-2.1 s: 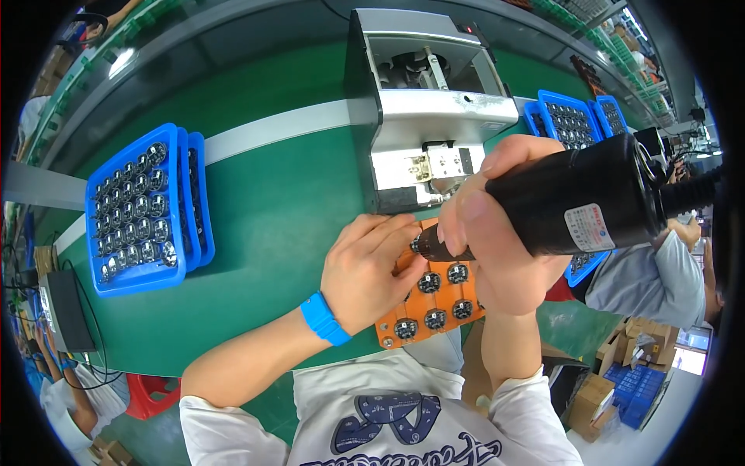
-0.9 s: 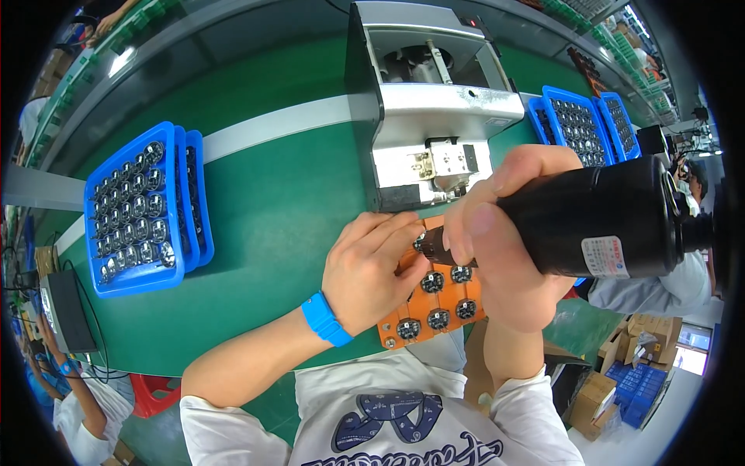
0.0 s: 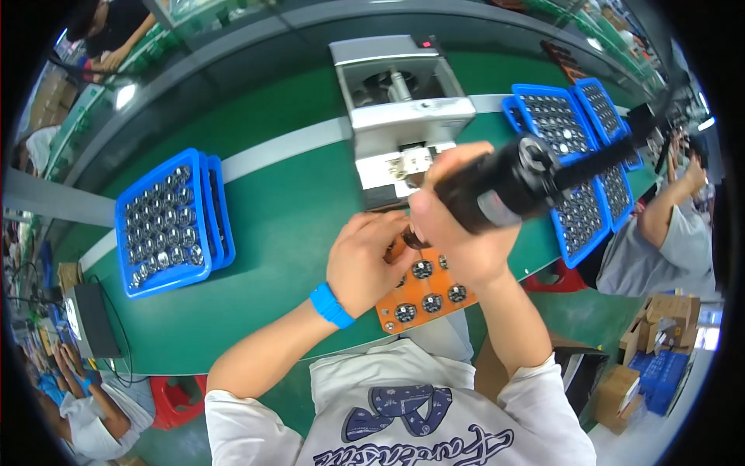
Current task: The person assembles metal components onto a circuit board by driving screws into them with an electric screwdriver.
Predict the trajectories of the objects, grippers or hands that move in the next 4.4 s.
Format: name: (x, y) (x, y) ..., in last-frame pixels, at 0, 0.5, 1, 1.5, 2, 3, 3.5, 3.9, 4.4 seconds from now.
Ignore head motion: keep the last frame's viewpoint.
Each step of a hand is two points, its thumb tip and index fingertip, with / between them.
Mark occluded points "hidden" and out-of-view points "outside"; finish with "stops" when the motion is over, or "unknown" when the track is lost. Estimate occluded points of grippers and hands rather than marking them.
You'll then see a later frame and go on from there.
black electric screwdriver: (483, 195) (630, 295) (530, 277) (519, 264) (522, 283) (520, 299) (585, 309) (621, 255) (583, 211)
left hand: (408, 255)/(404, 226) (396, 255)/(390, 225) (389, 330)/(349, 282) (398, 325)/(349, 276) (365, 277)/(334, 231) (401, 309)/(356, 243) (364, 259)/(361, 225) (383, 254)/(379, 229) (376, 268)/(351, 227)
right hand: (416, 196)/(439, 164) (666, 324)/(635, 256) (501, 300)/(511, 245) (488, 292)/(491, 249) (498, 312)/(497, 275) (497, 331)/(488, 283) (580, 334)/(561, 279) (674, 279)/(626, 196) (653, 228)/(580, 163)

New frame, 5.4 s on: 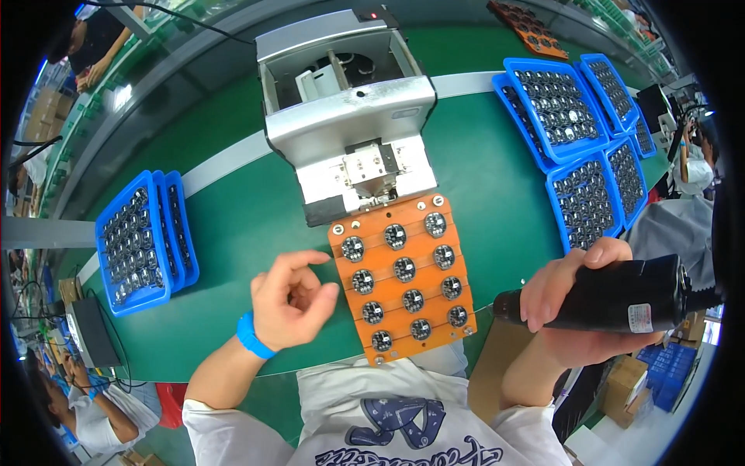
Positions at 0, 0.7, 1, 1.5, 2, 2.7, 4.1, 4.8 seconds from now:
black electric screwdriver: (600, 297) (618, 262) (607, 301) (612, 371) (583, 312) (581, 298) (399, 37) (408, 225)
left hand: (328, 290)/(320, 260) (307, 279)/(312, 259) (331, 295)/(336, 273) (359, 296)/(359, 267) (364, 298)/(359, 274) (364, 298)/(358, 268) (366, 297)/(351, 278) (366, 295)/(345, 283)
right hand: (662, 334)/(598, 246) (687, 299)/(600, 203) (666, 349)/(593, 243) (644, 441)/(660, 308) (670, 376)/(611, 221) (656, 354)/(568, 234) unknown

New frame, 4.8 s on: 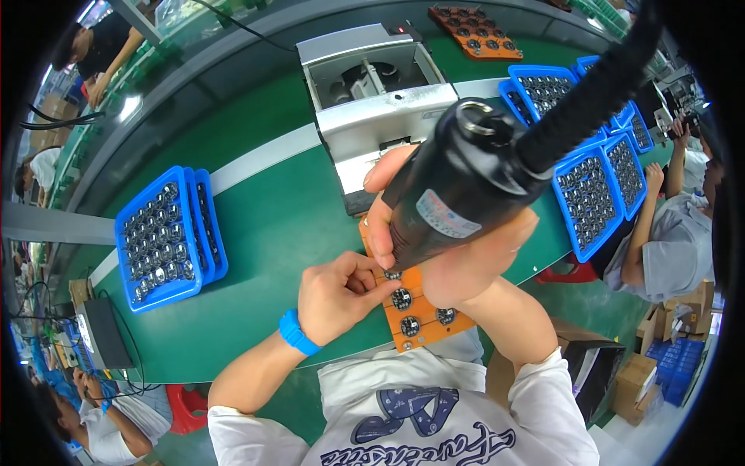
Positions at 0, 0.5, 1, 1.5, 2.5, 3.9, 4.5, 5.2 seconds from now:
black electric screwdriver: (456, 192) (423, 204) (457, 207) (480, 38) (533, 143) (455, 235) (591, 133) (523, 116)
left hand: (393, 286)/(373, 275) (393, 285)/(369, 281) (391, 280)/(371, 278) (392, 283)/(377, 274) (395, 283)/(377, 272) (397, 284)/(379, 275) (394, 284)/(378, 271) (367, 280)/(371, 266)
right hand: (556, 223)/(368, 184) (510, 257)/(350, 197) (568, 226)/(384, 194) (576, 54)/(406, 46) (656, 176)/(440, 106) (554, 279)/(405, 208) unknown

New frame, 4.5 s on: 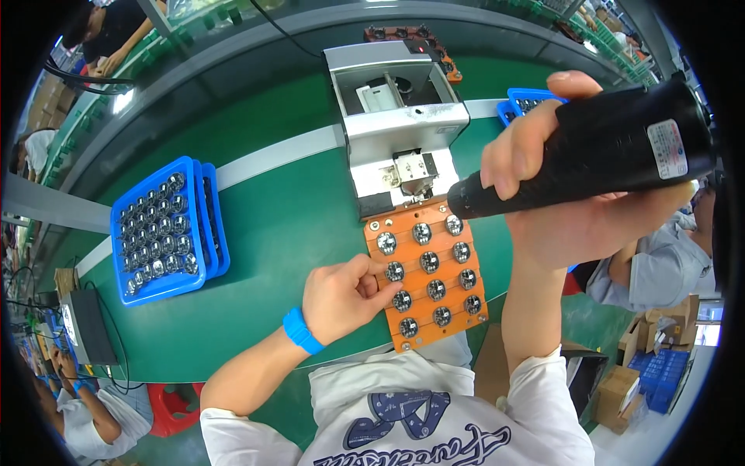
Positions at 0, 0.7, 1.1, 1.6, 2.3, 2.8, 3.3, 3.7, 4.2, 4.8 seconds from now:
black electric screwdriver: (588, 151) (533, 135) (502, 241) (470, 254) (580, 277) (609, 322) (604, 317) (590, 298) (591, 206) (495, 74)
left hand: (393, 288)/(378, 275) (368, 283)/(373, 270) (394, 292)/(393, 265) (394, 291)/(395, 270) (391, 289)/(392, 264) (390, 290)/(389, 283) (391, 280)/(389, 272) (372, 210)/(369, 204) (339, 144)/(342, 125) (354, 310)/(350, 292)
right hand: (690, 195)/(542, 58) (644, 165)/(472, 87) (616, 267)/(452, 202) (519, 269)/(404, 221) (651, 320)/(556, 227) (654, 345)/(624, 289) (646, 337)/(611, 289) (639, 312)/(591, 271) (655, 227)/(565, 154) (595, 90)/(422, 67)

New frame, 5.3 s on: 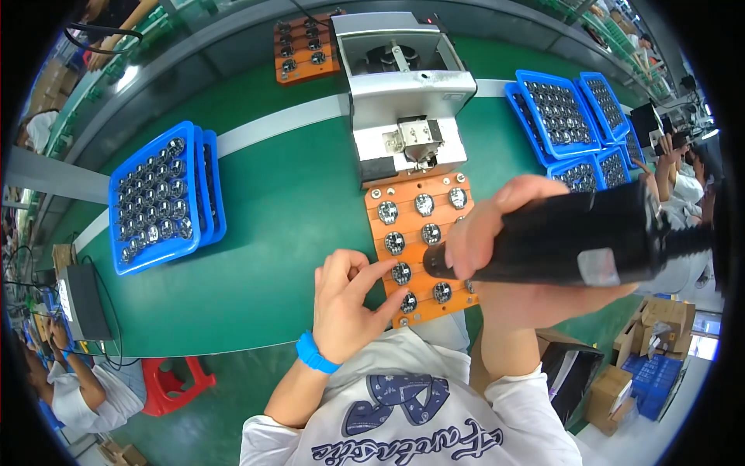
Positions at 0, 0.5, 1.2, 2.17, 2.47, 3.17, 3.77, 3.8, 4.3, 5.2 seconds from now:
black electric screwdriver: (553, 241) (510, 251) (471, 251) (558, 218) (517, 262) (499, 273) (547, 55) (545, 49) (571, 250) (492, 328)
left hand: (397, 294)/(391, 266) (400, 290)/(388, 272) (400, 286)/(389, 275) (400, 287)/(394, 270) (401, 287)/(394, 270) (403, 287)/(395, 272) (395, 298)/(388, 273) (394, 301)/(386, 275) (406, 330)/(398, 297) (416, 315)/(399, 304)
right hand: (651, 280)/(503, 187) (598, 286)/(433, 217) (555, 277)/(404, 241) (653, 251)/(513, 149) (588, 290)/(456, 219) (460, 282)/(452, 258) (670, 127)/(492, 6) (662, 114)/(481, 9) (659, 293)/(534, 180) (449, 333)/(461, 290)

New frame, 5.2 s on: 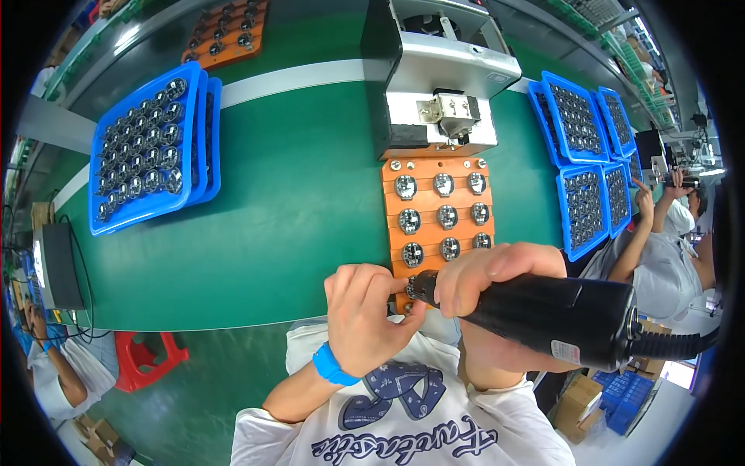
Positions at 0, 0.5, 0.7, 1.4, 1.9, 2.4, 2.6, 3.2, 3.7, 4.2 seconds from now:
black electric screwdriver: (530, 315) (525, 328) (616, 247) (607, 66) (601, 296) (545, 322) (537, 333) (631, 170) (614, 125) (595, 259)
left hand: (415, 300)/(401, 286) (410, 301)/(400, 293) (414, 300)/(402, 294) (417, 299)/(406, 289) (415, 299)/(406, 288) (414, 300)/(406, 288) (415, 298)/(406, 287) (415, 303)/(403, 285) (438, 295)/(430, 251) (435, 270)/(439, 243)
right hand: (483, 318)/(500, 271) (473, 312)/(480, 295) (658, 288)/(587, 183) (690, 130)/(554, 8) (665, 337)/(598, 222) (603, 374)/(523, 271) (578, 397)/(512, 290) (709, 241)/(626, 79) (692, 188)/(579, 57) (647, 303)/(584, 205)

